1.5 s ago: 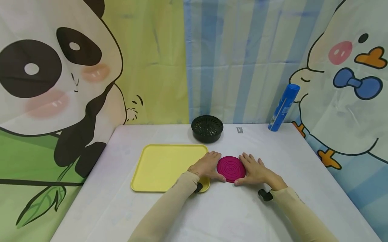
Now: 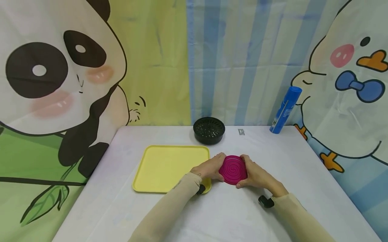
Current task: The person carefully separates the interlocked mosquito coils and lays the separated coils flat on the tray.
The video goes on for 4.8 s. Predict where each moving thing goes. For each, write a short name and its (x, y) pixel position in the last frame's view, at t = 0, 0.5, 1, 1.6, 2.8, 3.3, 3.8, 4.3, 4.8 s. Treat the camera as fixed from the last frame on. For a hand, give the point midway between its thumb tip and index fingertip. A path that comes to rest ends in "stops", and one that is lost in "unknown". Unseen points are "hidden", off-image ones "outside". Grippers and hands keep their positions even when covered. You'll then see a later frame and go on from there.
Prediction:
magenta spiral mosquito coil: (232, 169) (232, 168) (232, 168) (232, 161) (230, 149) stops
magenta spiral mosquito coil: (233, 169) (233, 168) (233, 168) (233, 161) (231, 149) stops
left hand: (225, 171) (224, 164) (222, 161) (220, 155) (216, 144) stops
right hand: (236, 172) (237, 169) (238, 165) (242, 156) (244, 148) stops

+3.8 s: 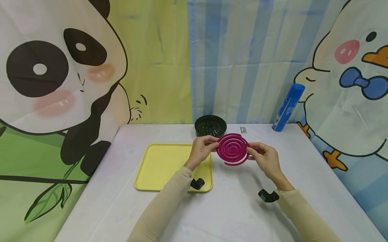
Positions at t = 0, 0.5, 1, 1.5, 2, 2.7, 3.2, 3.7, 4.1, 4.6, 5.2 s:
left hand: (218, 143) (217, 142) (216, 142) (216, 142) (216, 142) (216, 143) (215, 142) (214, 143) (214, 145) (218, 148) (221, 150)

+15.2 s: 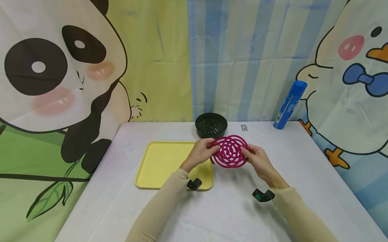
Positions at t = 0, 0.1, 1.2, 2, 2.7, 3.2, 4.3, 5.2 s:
magenta spiral mosquito coil: (226, 152) (226, 152) (225, 154) (222, 150) (220, 147) (219, 145) (219, 147) (216, 146)
magenta spiral mosquito coil: (233, 151) (234, 150) (233, 153) (234, 148) (237, 145) stops
left hand: (219, 148) (219, 147) (218, 149) (213, 146) (212, 143) (211, 143) stops
right hand: (239, 148) (240, 148) (239, 148) (240, 144) (243, 143) stops

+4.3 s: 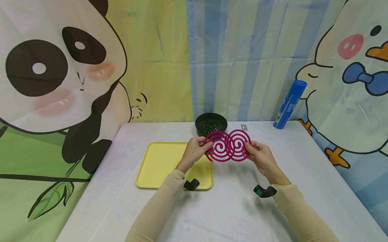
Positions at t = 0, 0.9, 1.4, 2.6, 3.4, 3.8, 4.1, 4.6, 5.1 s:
magenta spiral mosquito coil: (219, 147) (216, 146) (216, 146) (209, 146) (201, 147) (195, 150) (191, 151) (183, 151) (177, 152)
magenta spiral mosquito coil: (238, 145) (240, 144) (240, 144) (242, 144) (238, 146) (233, 147) (230, 146) (222, 148) (216, 150)
left hand: (211, 144) (208, 144) (208, 144) (200, 144) (192, 146) (187, 148) (183, 149) (174, 150) (168, 151)
right hand: (244, 143) (246, 142) (246, 143) (249, 143) (246, 145) (242, 147) (238, 146) (231, 147) (225, 148)

